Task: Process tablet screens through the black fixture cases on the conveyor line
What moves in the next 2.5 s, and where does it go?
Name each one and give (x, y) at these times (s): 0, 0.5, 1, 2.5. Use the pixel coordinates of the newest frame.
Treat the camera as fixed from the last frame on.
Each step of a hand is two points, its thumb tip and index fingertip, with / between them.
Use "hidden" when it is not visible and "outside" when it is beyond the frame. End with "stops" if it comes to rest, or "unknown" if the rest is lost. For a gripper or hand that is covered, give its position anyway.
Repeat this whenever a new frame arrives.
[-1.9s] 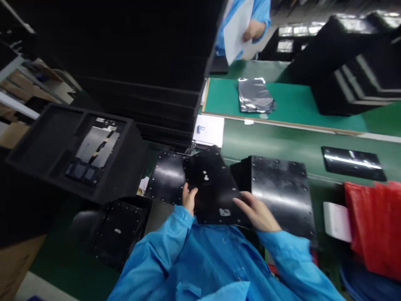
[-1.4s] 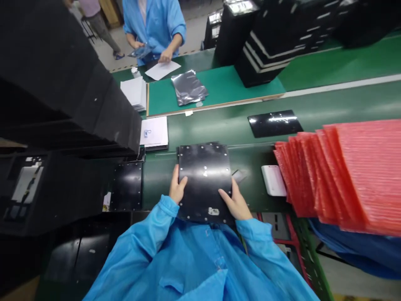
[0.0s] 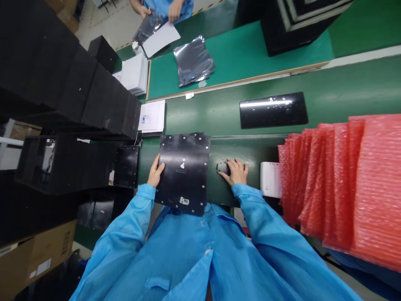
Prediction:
black fixture lid with white sticker: (183, 172) (184, 172) (174, 168) (157, 168)
glossy black tablet screen: hidden hidden (191, 171) (163, 166)
small flat metal pry tool: (224, 168) (210, 171) (221, 160) hidden
left hand: (164, 161)/(161, 153) (164, 160)/(161, 151) (183, 191)/(176, 160) (142, 163)/(147, 162)
right hand: (222, 169)/(226, 162) (214, 178)/(211, 172) (214, 164)/(216, 158) (159, 163)/(170, 173)

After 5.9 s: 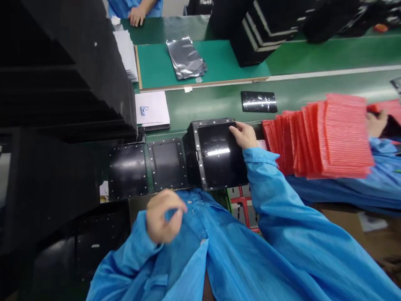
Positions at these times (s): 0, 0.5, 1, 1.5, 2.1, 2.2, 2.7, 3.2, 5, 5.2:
black fixture lid with white sticker: (168, 165) (168, 165) (168, 165) (168, 165) (168, 165) (168, 165) (169, 164) (181, 171) (224, 156) (224, 156)
plain black fixture lid: (128, 171) (128, 171) (128, 171) (128, 171) (128, 171) (128, 171) (128, 171) (128, 171) (179, 173) (204, 167)
left hand: (190, 198)/(191, 191) (211, 180)/(192, 166) (204, 152)/(189, 141) (212, 152)/(202, 140) (227, 195)/(228, 192) (220, 194)/(222, 186) (166, 169)/(155, 165) (204, 179)/(195, 167) (160, 164)/(160, 167) (188, 152)/(183, 154)
right hand: (227, 128)/(226, 126) (241, 173)/(237, 163) (231, 150)/(230, 134) (226, 125)/(224, 119) (215, 136)/(207, 137) (215, 139)/(208, 137) (218, 175)/(222, 188) (230, 191)/(218, 182) unknown

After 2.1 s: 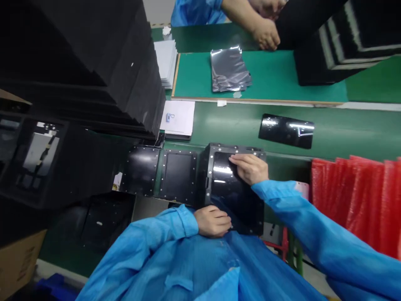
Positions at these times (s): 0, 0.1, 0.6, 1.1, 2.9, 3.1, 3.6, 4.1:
black fixture lid with white sticker: (179, 176) (179, 176) (179, 174) (182, 187) (243, 184) (243, 184) hidden hidden
plain black fixture lid: (140, 171) (140, 171) (140, 171) (140, 171) (183, 188) (208, 192) (226, 190) (236, 191)
small flat metal pry tool: (269, 192) (269, 192) (269, 192) (269, 192) hidden hidden (267, 179) (281, 197)
left hand: (227, 232)/(231, 228) (219, 228)/(224, 220) (174, 179)/(165, 171) (203, 207)/(198, 190) (166, 174)/(166, 176) (194, 173)/(192, 171) (220, 171)/(205, 158) (239, 177)/(220, 160)
right hand: (232, 163)/(223, 161) (231, 167)/(224, 161) (219, 208)/(221, 223) (225, 233)/(216, 216) unknown

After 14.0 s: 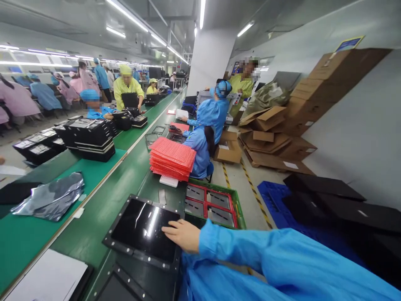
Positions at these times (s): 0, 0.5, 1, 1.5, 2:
plain black fixture lid: (122, 289) (122, 289) (123, 299) outside (160, 231)
right hand: (171, 242)/(160, 237) (180, 246)/(168, 242) (173, 241)/(168, 245) (178, 243)/(168, 250) (162, 210)/(151, 218)

